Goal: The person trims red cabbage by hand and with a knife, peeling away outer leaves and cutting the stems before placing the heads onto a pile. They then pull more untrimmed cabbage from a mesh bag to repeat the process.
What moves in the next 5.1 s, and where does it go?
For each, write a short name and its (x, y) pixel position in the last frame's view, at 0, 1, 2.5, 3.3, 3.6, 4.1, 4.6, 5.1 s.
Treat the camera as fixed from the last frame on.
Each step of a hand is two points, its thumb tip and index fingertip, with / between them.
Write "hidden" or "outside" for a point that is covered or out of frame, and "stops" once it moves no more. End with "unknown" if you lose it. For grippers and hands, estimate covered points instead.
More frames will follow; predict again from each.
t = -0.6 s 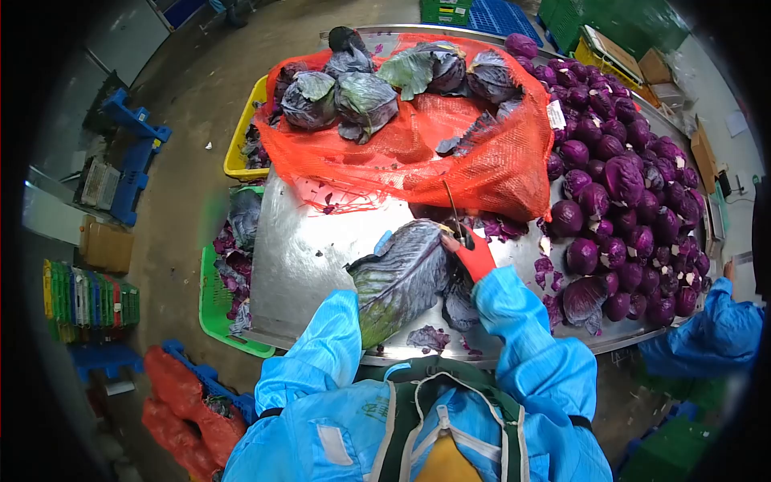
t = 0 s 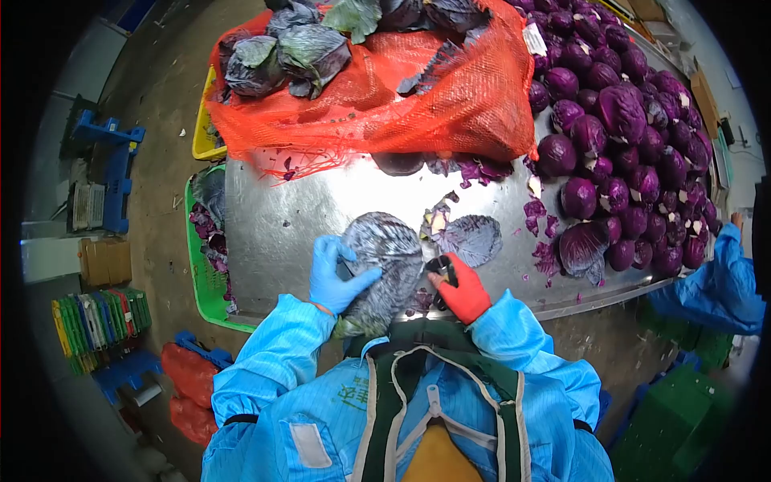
red cabbage head: (381, 253) (381, 243) (337, 278) (349, 271) (335, 278) (362, 260) (372, 258) (375, 241)
small knife with dark handle: (441, 268) (417, 262) (448, 223) (397, 204) (393, 256) (385, 250) (373, 230) (381, 214)
large veined outer cabbage leaf: (373, 301) (389, 309) (417, 229) (428, 197) stops
smaller gray-purple cabbage leaf: hidden hidden hidden (397, 265) (418, 300) stops
left hand: (374, 274)/(350, 252) (394, 263)/(363, 222) (325, 285)/(307, 273) (362, 278)/(325, 258) (343, 284)/(305, 269) (385, 276)/(329, 243) (403, 273)/(354, 236) (398, 251)/(354, 228)
right hand: (431, 277)/(437, 266) (410, 281)/(419, 267) (442, 243)/(441, 217) (401, 218)/(402, 212) (393, 259)/(396, 239) (384, 269)/(388, 232) (390, 246)/(389, 215) (388, 223)/(389, 202)

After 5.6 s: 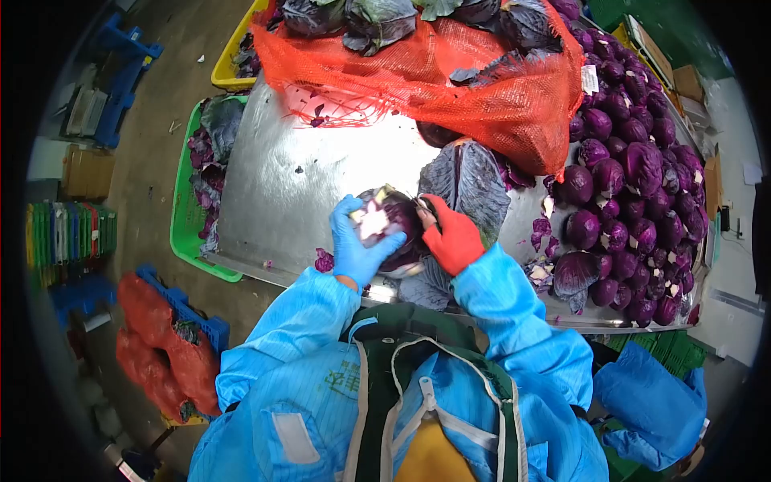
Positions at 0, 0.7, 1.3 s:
red cabbage head: (388, 227) (383, 219) (389, 209)
small knife with dark handle: (426, 211) (405, 203) (396, 196)
left hand: (400, 238)/(359, 205) (404, 237)/(358, 196) (410, 227)/(371, 192)
right hand: (421, 219)/(425, 205) (404, 218)/(411, 181) (410, 216)/(415, 180)

